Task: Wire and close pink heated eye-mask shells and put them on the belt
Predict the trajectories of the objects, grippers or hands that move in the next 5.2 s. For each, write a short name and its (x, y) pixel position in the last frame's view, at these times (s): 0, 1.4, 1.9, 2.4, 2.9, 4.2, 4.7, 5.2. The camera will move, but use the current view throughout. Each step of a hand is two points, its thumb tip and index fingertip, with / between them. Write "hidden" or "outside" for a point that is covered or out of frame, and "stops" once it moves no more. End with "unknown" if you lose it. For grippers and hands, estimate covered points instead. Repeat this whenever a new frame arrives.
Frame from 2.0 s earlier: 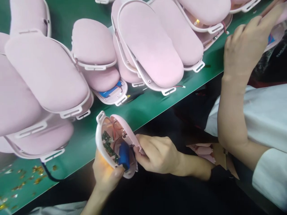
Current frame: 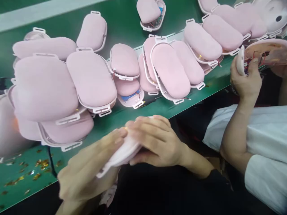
pink eye-mask shell: (128, 146) (119, 139) (113, 137) (115, 133) (128, 137) outside outside outside
pink eye-mask shell: (92, 32) (92, 32) (92, 32) (92, 32) (92, 32) (92, 32) outside (113, 137)
left hand: (122, 152)/(116, 140) (116, 160)/(116, 143) (105, 145)/(107, 134) (113, 133)/(111, 129) (124, 152)/(123, 141) unknown
right hand: (131, 159)/(128, 142) (123, 147)/(126, 137) (124, 140)/(125, 131) (125, 140)/(125, 129) (140, 140)/(139, 130) (135, 18)/(131, 2) outside (62, 169)/(62, 92)

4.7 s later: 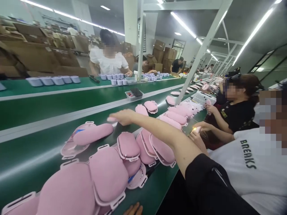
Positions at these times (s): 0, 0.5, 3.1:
pink eye-mask shell: (113, 119) outside outside
right hand: (115, 120)/(114, 115) outside/(121, 187) outside

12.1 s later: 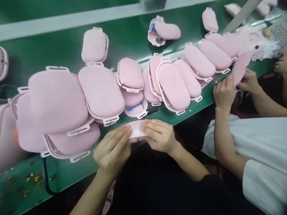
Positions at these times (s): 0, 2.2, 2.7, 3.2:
pink eye-mask shell: (136, 130) (147, 27) stops
pink eye-mask shell: (163, 31) outside (127, 161) (128, 153)
right hand: (139, 135)/(137, 129) outside (120, 188)/(122, 151) (136, 142)/(135, 117)

